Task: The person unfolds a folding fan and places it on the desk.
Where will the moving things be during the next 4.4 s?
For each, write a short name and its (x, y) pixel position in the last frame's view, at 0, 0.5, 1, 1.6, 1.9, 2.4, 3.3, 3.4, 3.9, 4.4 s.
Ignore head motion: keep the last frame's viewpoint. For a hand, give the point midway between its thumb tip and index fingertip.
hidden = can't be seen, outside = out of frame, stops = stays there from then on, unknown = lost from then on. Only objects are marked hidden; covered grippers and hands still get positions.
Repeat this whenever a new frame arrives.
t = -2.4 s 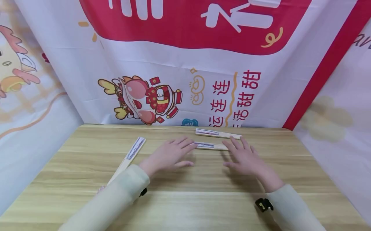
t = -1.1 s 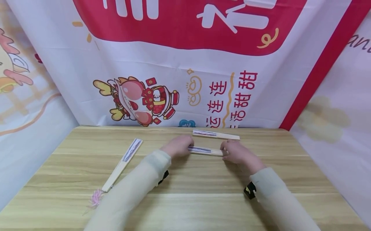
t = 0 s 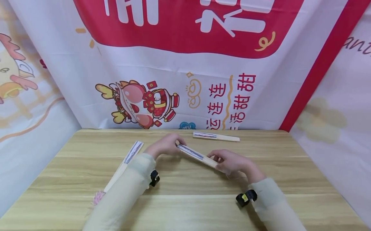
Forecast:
white folding fan with bamboo ribs: (199, 157) (197, 151) (192, 143) stops
left hand: (181, 149) (176, 133) (181, 140) (186, 145) (186, 145) (185, 143) (185, 144) stops
right hand: (208, 162) (201, 151) (194, 146) stops

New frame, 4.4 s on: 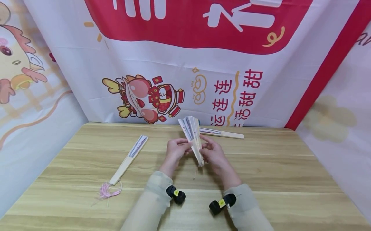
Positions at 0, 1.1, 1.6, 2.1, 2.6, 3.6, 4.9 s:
white folding fan with bamboo ribs: (194, 139) (195, 137) (196, 136) (196, 136) (199, 135) (205, 129) (208, 128)
right hand: (197, 143) (200, 142) (202, 141) (205, 141) (209, 140) (222, 141) (229, 142)

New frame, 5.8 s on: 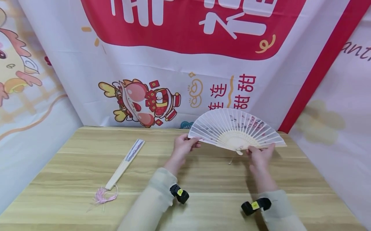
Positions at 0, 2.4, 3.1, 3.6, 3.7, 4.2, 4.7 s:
white folding fan with bamboo ribs: (237, 130) (268, 160) stops
left hand: (196, 138) (221, 168) (209, 158) (204, 148) (204, 144) (201, 135) (198, 132)
right hand: (258, 144) (289, 170) (294, 152) (251, 135) (246, 133) (232, 133) (225, 136)

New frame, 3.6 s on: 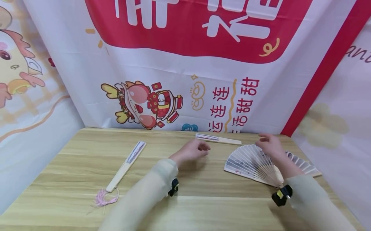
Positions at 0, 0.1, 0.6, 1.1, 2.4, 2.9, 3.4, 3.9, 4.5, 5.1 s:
white folding fan with bamboo ribs: (219, 139) (219, 139) (219, 139) (216, 139) (207, 143) (204, 141) (203, 140) (199, 142) (194, 142) (197, 150)
left hand: (206, 151) (205, 147) (203, 138) (200, 135) (191, 140) (188, 140) (188, 135) (191, 135) (195, 143) (195, 148)
right hand: (254, 138) (248, 137) (234, 136) (227, 139) (218, 143) (215, 143) (214, 144) (206, 150) (198, 152) (194, 154)

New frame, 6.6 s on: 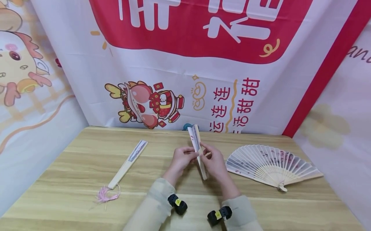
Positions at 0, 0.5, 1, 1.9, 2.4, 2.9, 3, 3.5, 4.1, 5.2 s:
white folding fan with bamboo ribs: (199, 151) (199, 150) (200, 150) (201, 148) (201, 147) (202, 145) (202, 144) (203, 143) (204, 142) (207, 140)
right hand: (198, 148) (199, 148) (199, 148) (202, 146) (204, 145) (207, 144) (208, 144) (211, 143) (214, 143) (222, 143)

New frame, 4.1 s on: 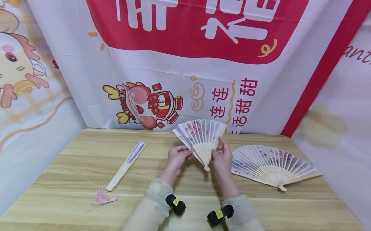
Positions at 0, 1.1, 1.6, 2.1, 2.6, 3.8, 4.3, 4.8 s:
white folding fan with bamboo ribs: (203, 142) (206, 140) (207, 140) (209, 138) (211, 138) (207, 136) (210, 136) (203, 138)
left hand: (190, 149) (189, 148) (189, 148) (189, 148) (190, 147) (183, 142) (174, 137) (161, 141)
right hand: (213, 143) (221, 144) (226, 145) (230, 146) (236, 151) (247, 149) stops

